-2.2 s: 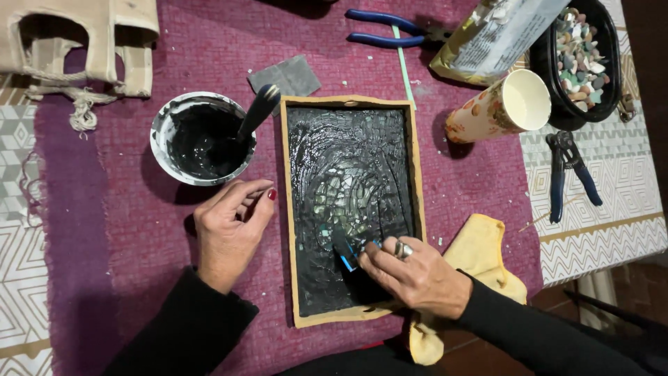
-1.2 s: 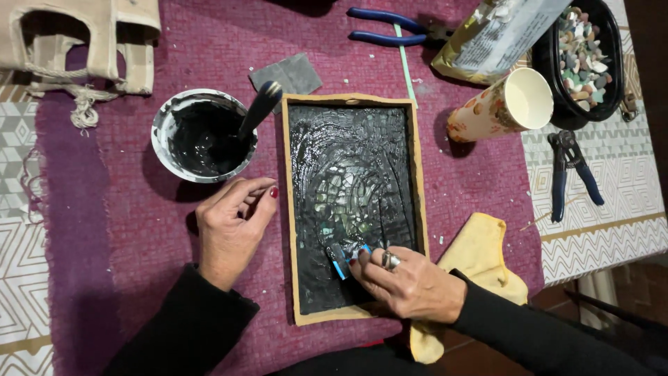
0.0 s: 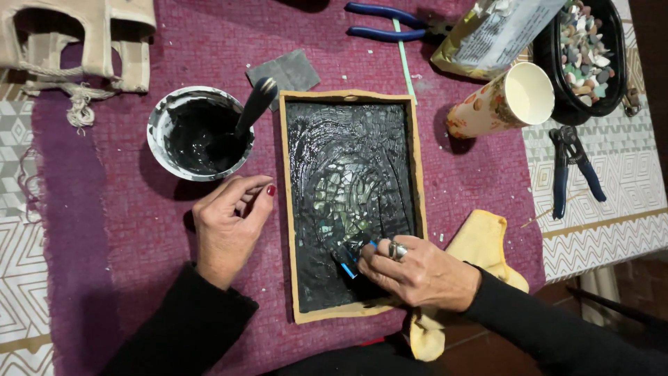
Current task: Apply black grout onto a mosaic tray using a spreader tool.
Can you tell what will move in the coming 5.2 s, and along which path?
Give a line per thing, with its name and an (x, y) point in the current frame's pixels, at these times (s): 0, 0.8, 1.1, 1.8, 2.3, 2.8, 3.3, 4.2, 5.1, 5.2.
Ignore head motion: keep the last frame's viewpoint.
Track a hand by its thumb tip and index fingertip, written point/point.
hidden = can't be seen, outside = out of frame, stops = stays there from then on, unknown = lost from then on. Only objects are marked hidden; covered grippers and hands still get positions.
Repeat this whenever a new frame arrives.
blue plastic spreader card: (353, 258) (368, 218) (371, 245) (374, 206) (375, 232) (369, 209) (365, 188) (353, 217) (355, 237) (363, 216)
right hand: (378, 278)/(358, 260) (384, 233)/(377, 225) (390, 257)/(382, 248) (386, 213)/(379, 206) (396, 243)/(387, 230) (382, 226)/(376, 217) (377, 201)/(370, 196) (359, 234)/(356, 230) (383, 240)/(373, 231) (411, 250)/(393, 218)

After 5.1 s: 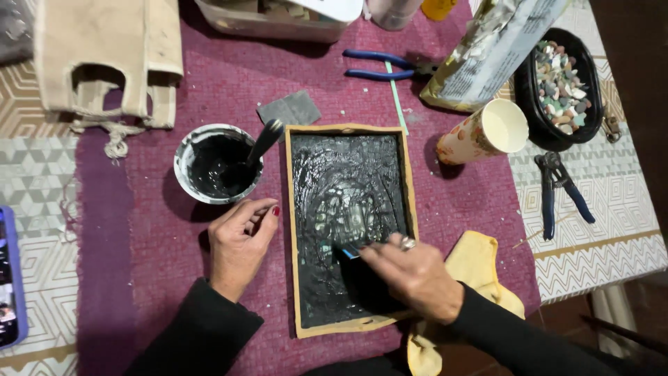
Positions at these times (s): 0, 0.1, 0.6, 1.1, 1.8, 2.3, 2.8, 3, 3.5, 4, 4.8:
blue plastic spreader card: (350, 251) (356, 231) (357, 177) (346, 185) (135, 152) (173, 135) (195, 141) (206, 145) stops
dark-handled palette knife: (262, 145) (262, 145) (262, 145) (262, 145) (262, 145) (266, 162) (338, 167) (328, 177) (315, 187) (308, 190) (302, 199)
left hand: (275, 214)/(275, 205) (269, 216)/(271, 205) (365, 240)/(366, 218) (345, 231)/(342, 211) (126, 198)/(117, 183) (155, 150)/(150, 143) (176, 152)/(180, 142) (184, 159)/(191, 149) (188, 159)/(192, 153) stops
right hand: (376, 253)/(366, 245) (401, 261)/(382, 231) (377, 190)/(368, 178) (359, 208)/(354, 203) (300, 161)/(318, 100) (277, 167)/(252, 150) (358, 185)/(346, 161) (357, 199)/(357, 174) (321, 204)/(321, 182) (313, 212)/(312, 191) (312, 220)/(309, 200)

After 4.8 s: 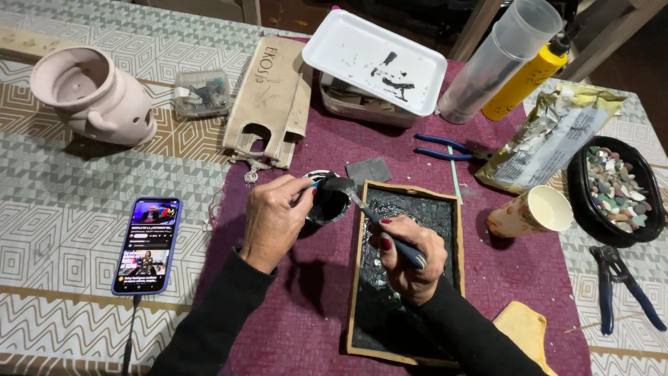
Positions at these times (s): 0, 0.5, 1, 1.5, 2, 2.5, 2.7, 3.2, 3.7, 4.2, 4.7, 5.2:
blue plastic spreader card: (323, 184) (324, 184) (323, 183) (325, 184) (324, 184) (317, 187) (316, 186) (315, 187) (314, 185) (310, 177) (303, 191) (305, 189)
dark-handled palette knife: (378, 221) (368, 231) (376, 228) (368, 229) (370, 229) (374, 228) (379, 221) (371, 221) (372, 219) (385, 206) (401, 206) (380, 211)
left hand: (311, 190)/(316, 185) (311, 191)/(316, 187) (308, 187)/(313, 182) (311, 188)/(317, 185) (312, 188)/(316, 184) (305, 187)/(309, 182) (304, 189)/(306, 184) (303, 191)/(307, 187) (301, 189)/(306, 184) (298, 186)/(304, 185) (294, 203)/(300, 206) (301, 220)/(307, 210)
right hand: (382, 237)/(382, 225) (364, 240)/(367, 226) (377, 238)/(378, 225) (365, 238)/(366, 225) (367, 240)/(367, 226) (375, 242)/(375, 230) (381, 239)/(382, 227) (371, 232)/(371, 220) (378, 229)/(376, 217) (405, 213)/(395, 205) (424, 215)/(416, 206) (384, 220)/(380, 208)

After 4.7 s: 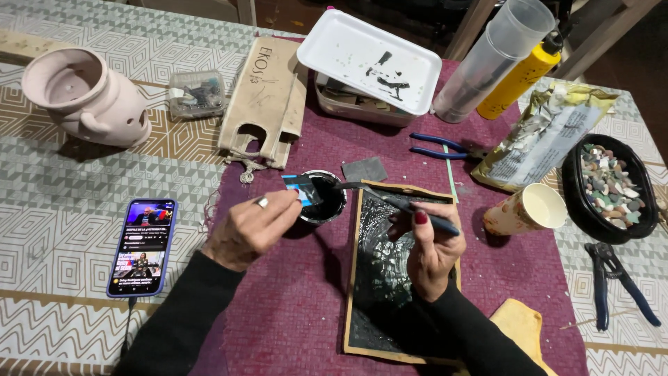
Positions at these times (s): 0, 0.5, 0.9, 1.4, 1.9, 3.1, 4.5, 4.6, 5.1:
blue plastic spreader card: (302, 190) (304, 188) (303, 184) (302, 181) (331, 177) (466, 312) (474, 259) (466, 259) (473, 271)
dark-handled palette knife: (399, 204) (378, 209) (370, 220) (349, 203) (366, 206) stops
left hand: (293, 202)/(298, 205) (300, 218)/(305, 208) (300, 212)/(304, 203) (289, 186)/(292, 185) (306, 189)/(303, 183) (453, 337)/(449, 333) (382, 270)/(391, 259) (381, 268)/(390, 261) (380, 270)/(387, 257)
right hand: (422, 212)/(414, 204) (382, 218)/(378, 206) (375, 232)/(371, 220) (353, 205)/(351, 193) (400, 278)/(398, 263) (471, 339)/(466, 339) (485, 273)/(490, 258) (483, 265)/(486, 256) (483, 296)/(487, 276)

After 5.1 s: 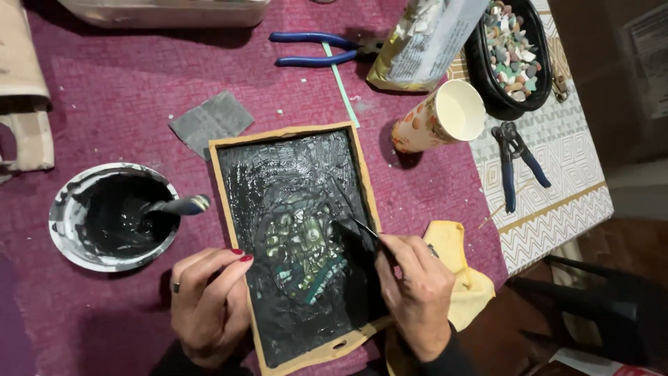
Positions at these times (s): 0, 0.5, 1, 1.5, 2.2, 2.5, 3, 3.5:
blue plastic spreader card: (364, 229) (339, 195) (317, 238) (349, 224) (338, 224) (344, 223) (325, 234) (328, 210)
left hand: (247, 278)/(249, 261) (261, 274)/(253, 254) (253, 278)/(257, 258) (249, 267)/(249, 257) (250, 270)/(251, 260) stops
right hand: (381, 256)/(381, 233) (357, 211)/(355, 196) (325, 258)/(324, 244) (362, 242)/(362, 225) (346, 250)/(345, 230) (357, 244)/(355, 225) (336, 260)/(330, 238) (342, 230)/(334, 214)

